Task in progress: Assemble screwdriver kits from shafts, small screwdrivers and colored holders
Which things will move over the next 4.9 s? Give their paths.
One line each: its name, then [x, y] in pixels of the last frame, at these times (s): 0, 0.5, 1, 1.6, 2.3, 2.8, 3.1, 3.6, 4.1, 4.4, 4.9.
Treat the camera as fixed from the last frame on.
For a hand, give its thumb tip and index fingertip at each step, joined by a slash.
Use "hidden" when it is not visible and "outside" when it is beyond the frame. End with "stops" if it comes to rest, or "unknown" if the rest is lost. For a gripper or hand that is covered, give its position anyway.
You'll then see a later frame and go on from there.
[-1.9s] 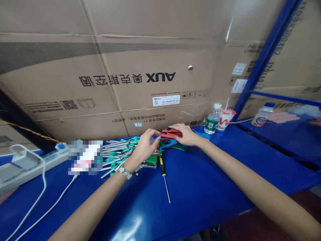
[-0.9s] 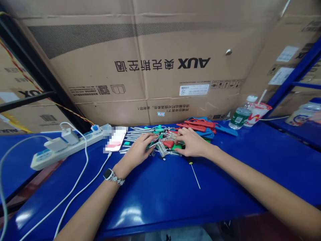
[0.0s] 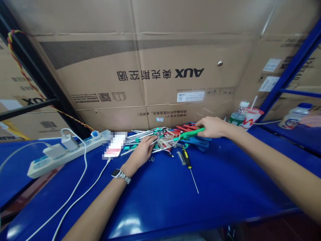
black and yellow screwdriver: [190, 167] [190, 167] [190, 167] [190, 167] [190, 160] [191, 159] [187, 154] [177, 151] [181, 153] [178, 154] [175, 157]
green holder with metal shaft: [192, 133] [195, 138] [198, 138] [212, 139] [159, 179] [161, 175] [165, 176] [160, 179] stops
left hand: [153, 144]/[159, 137] [175, 147]/[175, 137] [183, 146]/[185, 142] [181, 147]/[179, 140] [163, 179]/[163, 174] [170, 175]/[170, 166] [176, 176]/[173, 170] [174, 178]/[170, 173] stops
right hand: [199, 135]/[200, 135] [202, 139]/[200, 137] [206, 140]/[204, 138] [221, 143]/[217, 139] [184, 160]/[189, 159] [187, 159]/[186, 150] [183, 147]/[183, 130] [173, 150]/[174, 133] [174, 150]/[179, 138] [173, 152]/[178, 140] [168, 157]/[175, 148]

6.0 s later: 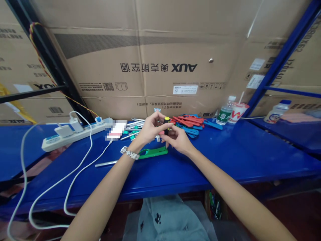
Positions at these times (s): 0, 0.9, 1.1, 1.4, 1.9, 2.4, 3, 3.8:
left hand: [173, 125]/[167, 121] [170, 120]/[173, 118] [173, 123]/[168, 120] [168, 119]/[171, 119] [171, 121]/[171, 122] [171, 121]/[172, 119] [173, 122]/[169, 122] [171, 122]/[169, 121]

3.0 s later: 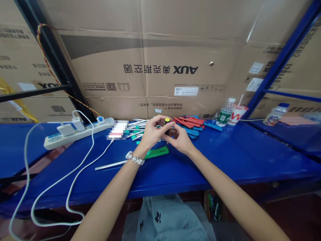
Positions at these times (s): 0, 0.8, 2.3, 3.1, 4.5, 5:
black and yellow screwdriver: [167, 133] [167, 132] [168, 131] [168, 131] [184, 144] [184, 145]
green holder with metal shaft: [154, 153] [154, 153] [154, 153] [154, 153] [154, 157] [152, 147]
left hand: [174, 123]/[170, 123] [172, 122]/[170, 121] [173, 126]/[166, 121] [173, 125]/[168, 121] [169, 146]/[167, 149] [165, 133]/[164, 136]
right hand: [160, 136]/[165, 135] [161, 136]/[163, 138] [162, 135]/[166, 133] [162, 135]/[165, 133] [179, 144]/[185, 148] [165, 139]/[164, 137]

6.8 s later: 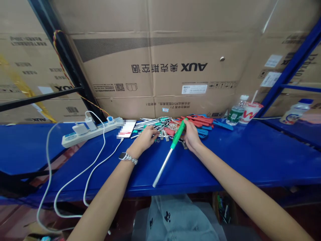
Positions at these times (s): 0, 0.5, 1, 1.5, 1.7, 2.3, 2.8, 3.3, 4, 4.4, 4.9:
green holder with metal shaft: [179, 134] [177, 128] [177, 157] [182, 156] [184, 153] [191, 156] [188, 139] [172, 139] [167, 125] [167, 113] [166, 111]
small teal collar: [174, 145] [161, 124] [166, 138] [165, 129] [168, 132] [144, 107] hidden hidden hidden hidden hidden
left hand: [159, 134]/[161, 136] [156, 119]/[158, 123] [167, 124]/[163, 132] [166, 123]/[167, 129] [168, 127]/[167, 132] [145, 101]/[145, 107] [155, 123]/[157, 120] [164, 121]/[163, 123] [161, 118]/[160, 120] [159, 113]/[159, 115] [155, 114]/[154, 116]
right hand: [182, 117]/[184, 123] [184, 123]/[187, 125] [163, 136]/[162, 143] [164, 131]/[163, 137] [166, 129]/[166, 138] [169, 133]/[171, 142] [170, 122]/[171, 128] [162, 132]/[162, 124] [164, 127]/[162, 124] [166, 115]/[164, 118] [166, 114]/[161, 111]

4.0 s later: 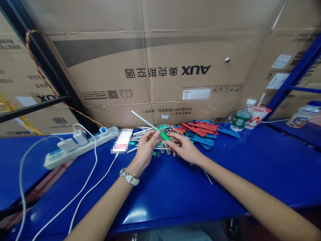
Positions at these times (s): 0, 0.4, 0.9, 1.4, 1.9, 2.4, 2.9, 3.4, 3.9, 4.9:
green holder with metal shaft: [170, 141] [167, 123] [166, 120] [167, 120] [168, 120] [171, 117] [175, 123] [192, 134] [198, 119] [215, 138]
green holder half shell: hidden [168, 130] [167, 132] [145, 128] [154, 126] [150, 129] [147, 125] [178, 120] [198, 120] [219, 142]
left hand: [162, 132]/[160, 132] [159, 123]/[159, 126] [154, 125]/[153, 127] [144, 111]/[143, 114] [158, 126]/[155, 132] [151, 130]/[150, 135] [156, 124]/[155, 126] [182, 113]/[182, 118] [190, 126]/[192, 125] [176, 139]/[178, 142]
right hand: [166, 141]/[163, 136] [166, 125]/[164, 128] [167, 123]/[160, 119] [168, 123]/[165, 125] [169, 122]/[167, 126] [171, 122]/[167, 119] [174, 129]/[172, 124] [184, 139]/[181, 122] [202, 124]/[196, 116] [192, 131]/[186, 129]

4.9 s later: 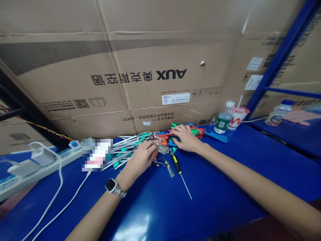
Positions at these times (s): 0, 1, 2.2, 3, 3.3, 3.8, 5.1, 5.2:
black and yellow screwdriver: [180, 172] [180, 172] [180, 172] [182, 170] [181, 169] [159, 158] [156, 167] [155, 166]
red holder with metal shaft: [165, 140] [167, 128] [164, 168] [154, 189] [155, 187] [148, 184] [143, 189] [143, 194]
left hand: [156, 150]/[158, 152] [155, 153]/[156, 156] [159, 174]/[158, 157] [157, 190]/[155, 181] [160, 187]/[159, 182] [158, 185]/[156, 177] [155, 186]/[155, 174] [152, 177]/[153, 161]
right hand: [174, 138]/[169, 136] [175, 130]/[173, 126] [163, 161]/[163, 163] [175, 168]/[179, 164] [174, 164]/[181, 167] [151, 158]/[162, 153] [148, 172]/[152, 167] [149, 172]/[151, 167]

